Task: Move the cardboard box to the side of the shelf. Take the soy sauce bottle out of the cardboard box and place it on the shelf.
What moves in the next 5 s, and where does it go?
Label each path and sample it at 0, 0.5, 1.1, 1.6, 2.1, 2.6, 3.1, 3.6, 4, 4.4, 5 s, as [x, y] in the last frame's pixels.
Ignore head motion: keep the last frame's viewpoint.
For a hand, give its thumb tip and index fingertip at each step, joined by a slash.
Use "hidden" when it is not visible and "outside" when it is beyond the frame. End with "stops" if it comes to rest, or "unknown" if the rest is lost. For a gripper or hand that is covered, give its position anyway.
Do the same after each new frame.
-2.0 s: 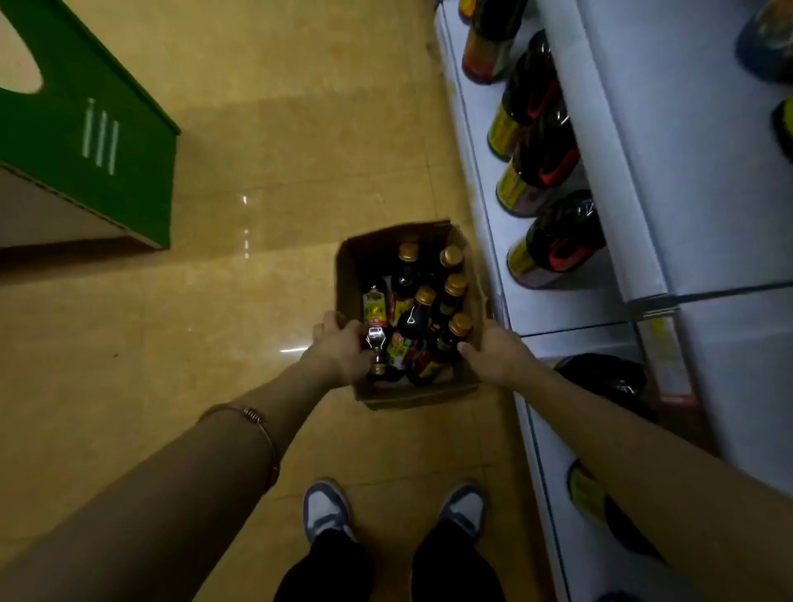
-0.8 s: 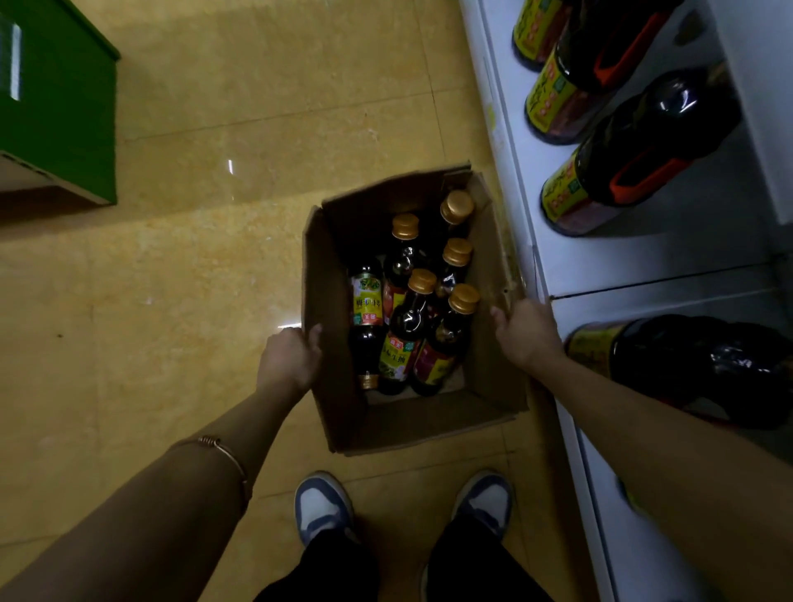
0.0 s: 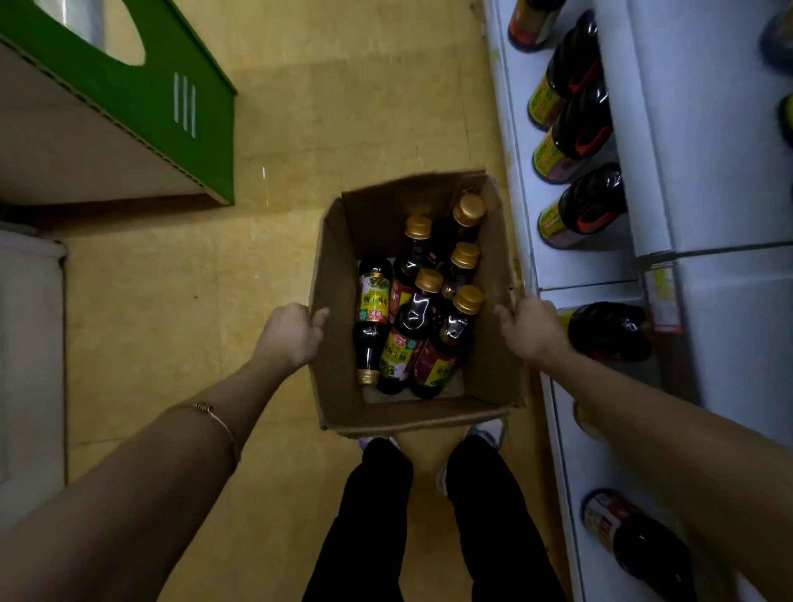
open brown cardboard box: [416, 304] [380, 133] outside outside outside outside outside outside stops
gold-capped soy sauce bottle: [408, 335] [364, 189] outside outside outside outside outside outside outside outside outside
gold-capped soy sauce bottle: [445, 346] [422, 200] outside outside outside outside outside outside outside outside outside
gold-capped soy sauce bottle: [408, 264] [371, 99] outside outside outside outside outside outside outside stops
gold-capped soy sauce bottle: [456, 273] [438, 90] outside outside outside outside outside outside outside stops
gold-capped soy sauce bottle: [372, 315] [313, 178] outside outside outside outside outside outside stops
gold-capped soy sauce bottle: [458, 228] [436, 13] outside outside outside outside outside outside outside stops
left hand: [325, 304]/[310, 328] [230, 115]/[214, 156] outside outside outside outside outside outside outside outside outside
right hand: [497, 305]/[510, 328] [502, 112]/[523, 148] outside outside outside outside outside outside outside outside outside

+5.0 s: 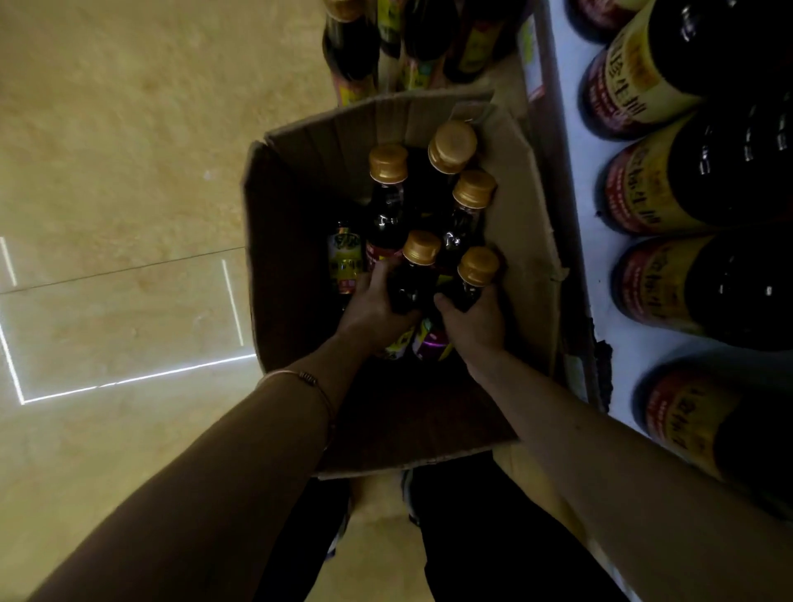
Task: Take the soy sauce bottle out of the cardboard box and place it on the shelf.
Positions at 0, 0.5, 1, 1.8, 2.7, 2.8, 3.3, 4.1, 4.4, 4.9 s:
gold-capped soy sauce bottle: [405, 298] [391, 334] [309, 359] hidden hidden hidden hidden hidden hidden hidden
gold-capped soy sauce bottle: [452, 308] [449, 340] hidden hidden hidden hidden hidden hidden hidden hidden
left hand: [422, 311]/[396, 259] [410, 323]/[395, 288] [493, 369]/[411, 229] unknown
right hand: [436, 292]/[471, 273] [429, 338]/[444, 307] unknown

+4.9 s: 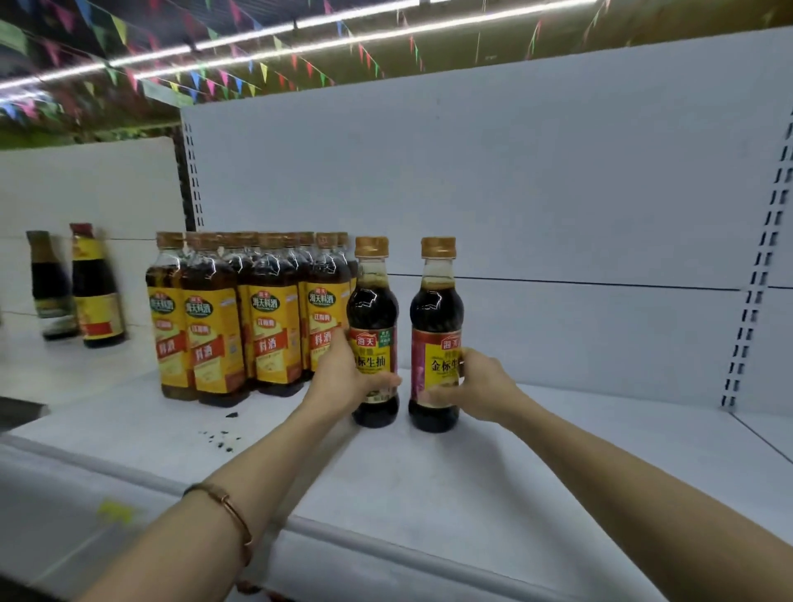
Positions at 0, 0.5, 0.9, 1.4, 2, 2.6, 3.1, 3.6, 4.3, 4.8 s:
gold-capped soy sauce bottle: [373, 338] [377, 322] [379, 317] [379, 313] [382, 310] stops
gold-capped soy sauce bottle: [436, 340] [424, 326] [423, 320] [425, 316] stops
left hand: [399, 380]/[361, 334] [396, 356]/[363, 332] [395, 347]/[357, 328] [396, 346]/[360, 328] [397, 343]/[366, 330] [384, 357]/[367, 348] [292, 507]/[297, 487] outside outside outside
right hand: [416, 394]/[435, 364] [400, 372]/[433, 351] [401, 356]/[437, 341] [405, 350]/[442, 339] [404, 352]/[441, 338] [401, 363]/[420, 355] [325, 486]/[324, 441] unknown

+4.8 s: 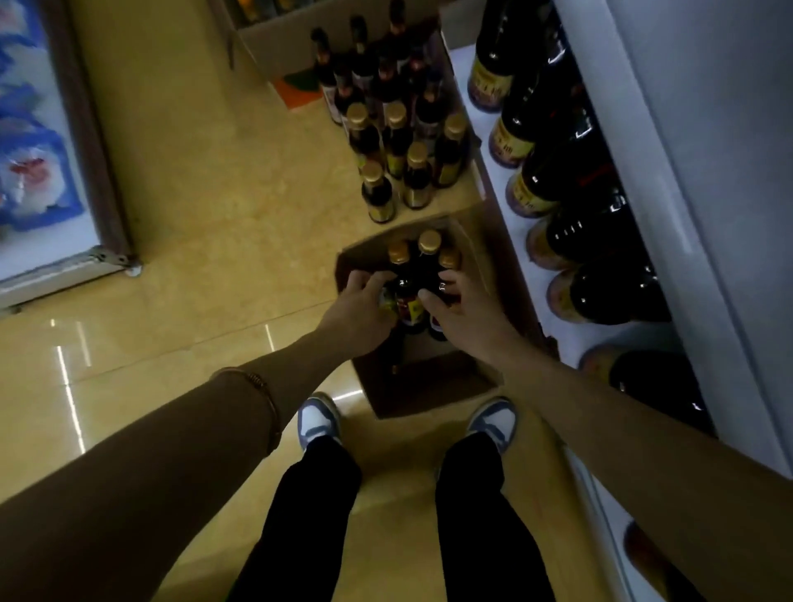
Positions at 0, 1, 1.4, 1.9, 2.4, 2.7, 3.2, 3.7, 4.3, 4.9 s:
gold-capped soy sauce bottle: [405, 292] [396, 284] [393, 286] [414, 310] [330, 341] hidden hidden hidden hidden hidden
gold-capped soy sauce bottle: [445, 292] [437, 284] [433, 290] [447, 306] [452, 434] hidden hidden hidden hidden hidden
left hand: [391, 311]/[389, 270] [404, 274]/[393, 268] [404, 277]/[398, 270] [427, 306]/[416, 292] [418, 302]/[401, 289] unknown
right hand: [419, 289]/[434, 269] [427, 285]/[447, 261] [425, 284]/[442, 268] [435, 307]/[445, 290] [433, 300]/[460, 290] unknown

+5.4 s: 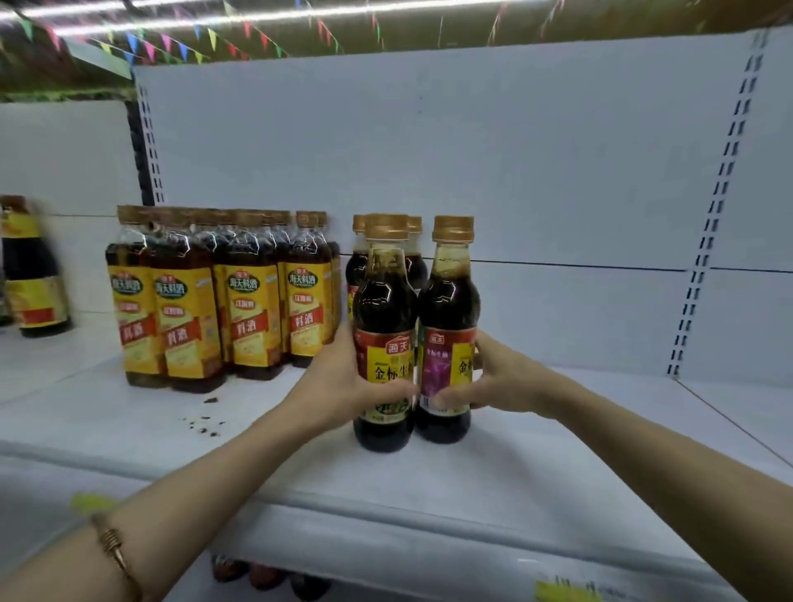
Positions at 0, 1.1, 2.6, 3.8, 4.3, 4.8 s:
gold-capped soy sauce bottle: [385, 340] [359, 309] [360, 301] [545, 434] hidden hidden
gold-capped soy sauce bottle: [447, 338] [411, 311] [406, 304] [601, 427] hidden hidden
left hand: [418, 386]/[383, 321] [373, 369]/[352, 331] [369, 357]/[349, 341] outside unknown
right hand: [427, 405]/[429, 342] [388, 375]/[422, 349] [385, 362]/[422, 344] outside unknown

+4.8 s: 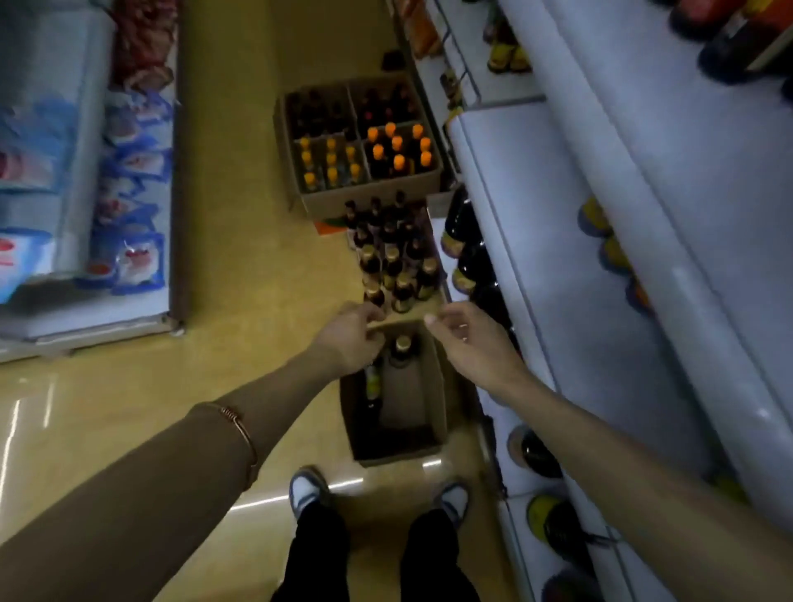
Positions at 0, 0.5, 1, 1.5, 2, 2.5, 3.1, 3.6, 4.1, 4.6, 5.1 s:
gold-capped soy sauce bottle: [373, 389] [373, 389] [373, 389] [375, 385] [374, 382] [374, 368] [368, 364] [368, 372] [271, 304] hidden hidden
gold-capped soy sauce bottle: [403, 350] [403, 350] [403, 350] [403, 350] [401, 352] [400, 351] [409, 372] [412, 377] [423, 339] hidden hidden
left hand: [384, 328]/[385, 314] [373, 387]/[380, 367] [367, 418]/[390, 398] [369, 412]/[369, 414] [358, 416]/[367, 413] [381, 380]/[385, 363] [378, 368]/[370, 354] [385, 383]/[380, 359] [365, 297]/[354, 279] unknown
right hand: [425, 311]/[434, 308] [397, 376]/[407, 367] [392, 380]/[407, 369] [398, 374]/[414, 358] [398, 357]/[412, 341] [389, 353]/[402, 337] [399, 372]/[408, 359] [398, 379]/[408, 359] [385, 306]/[424, 300] unknown

